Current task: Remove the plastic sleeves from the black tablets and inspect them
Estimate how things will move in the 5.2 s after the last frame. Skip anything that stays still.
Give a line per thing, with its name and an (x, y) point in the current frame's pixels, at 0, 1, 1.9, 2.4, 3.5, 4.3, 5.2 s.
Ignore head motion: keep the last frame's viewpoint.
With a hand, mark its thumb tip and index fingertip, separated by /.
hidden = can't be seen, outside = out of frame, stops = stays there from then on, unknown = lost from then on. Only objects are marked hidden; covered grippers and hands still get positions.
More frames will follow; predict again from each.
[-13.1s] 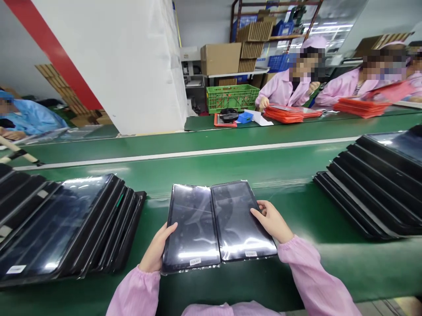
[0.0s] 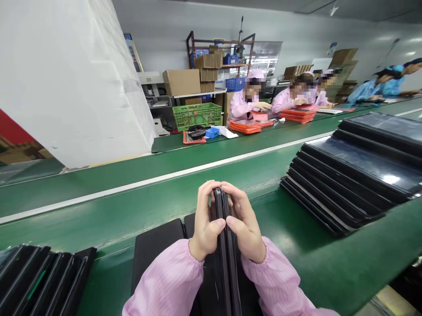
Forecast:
black tablet with clear film: (221, 250) (221, 248) (225, 256) (225, 256) (232, 264) (230, 264) (227, 245)
black tablet with clear film: (231, 250) (231, 248) (237, 256) (239, 257) (243, 265) (242, 264) (240, 238)
left hand: (225, 217)/(221, 187) (229, 226)/(222, 184) (231, 213)/(227, 195) (230, 215)/(227, 197) (236, 228)/(232, 204) (235, 226)/(233, 202) (191, 172)/(206, 191)
right hand: (227, 215)/(223, 190) (225, 225)/(225, 188) (233, 215)/(231, 199) (237, 213)/(234, 200) (237, 226)/(236, 209) (239, 226)/(236, 206) (227, 281)/(259, 213)

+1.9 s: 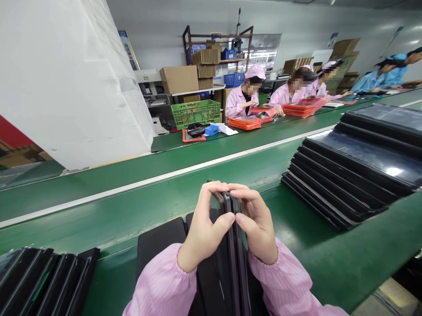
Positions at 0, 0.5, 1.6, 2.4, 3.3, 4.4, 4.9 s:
black tablet with clear film: (228, 255) (227, 254) (234, 262) (232, 262) (229, 243) (211, 228) (215, 234)
black tablet with clear film: (239, 255) (241, 255) (245, 263) (244, 263) (242, 236) (222, 225) (225, 231)
left hand: (232, 211)/(227, 192) (231, 213)/(228, 194) (237, 226)/(233, 202) (236, 224)/(234, 199) (191, 171)/(207, 189) (185, 169)/(207, 184) (190, 172)/(209, 189)
right hand: (234, 213)/(232, 196) (238, 211)/(235, 198) (239, 224)/(237, 206) (241, 224)/(237, 204) (230, 280)/(261, 210) (229, 227)/(213, 202) (232, 241)/(218, 207)

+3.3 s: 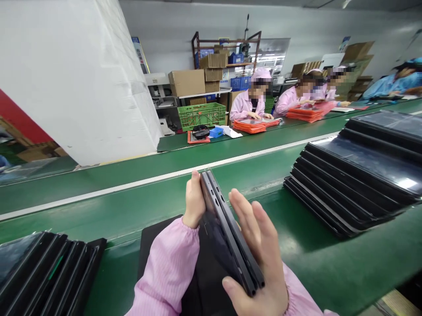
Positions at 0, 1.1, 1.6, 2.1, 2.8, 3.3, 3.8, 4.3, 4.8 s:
black tablet with clear film: (224, 235) (209, 223) (212, 228) (219, 246) (222, 252) (230, 247) (232, 245) (204, 223) (204, 215)
black tablet with clear film: (236, 230) (219, 220) (222, 225) (232, 243) (234, 250) (246, 243) (258, 242) (211, 218) (212, 208)
left hand: (193, 169)/(208, 187) (189, 167)/(208, 183) (192, 170)/(209, 188) (206, 176)/(221, 198) (211, 180)/(223, 203) (217, 182)/(229, 200) (200, 195)/(210, 202) (176, 163)/(189, 177) (182, 166)/(185, 181)
right hand: (223, 266)/(252, 204) (226, 222)/(212, 198) (227, 235)/(216, 203) (227, 247)/(224, 202) (236, 241)/(227, 204) (237, 234)/(235, 199) (240, 237)/(234, 195) (232, 280)/(208, 230) (233, 270)/(210, 233)

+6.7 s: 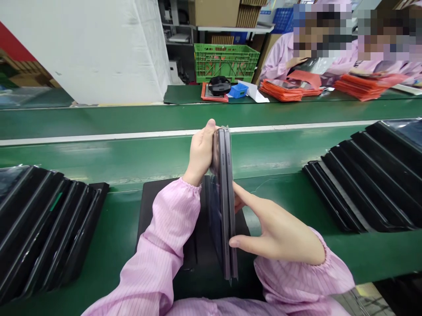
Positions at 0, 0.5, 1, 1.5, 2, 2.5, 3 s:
black tablet with clear film: (222, 204) (223, 208) (220, 203) (219, 203) (223, 213) (225, 223) (233, 235)
black tablet with clear film: (231, 203) (234, 207) (229, 203) (229, 203) (233, 214) (235, 223) (246, 235)
left hand: (211, 117)/(223, 136) (219, 118)/(227, 135) (214, 118)/(227, 140) (215, 114)/(222, 142) (220, 116)/(228, 143) (226, 115)/(231, 145) (242, 123)/(243, 154)
right hand: (229, 238)/(224, 178) (234, 234)/(226, 173) (230, 229)/(224, 170) (230, 229)/(224, 170) (236, 242)/(230, 177) (235, 243)/(229, 179) (240, 222)/(238, 169)

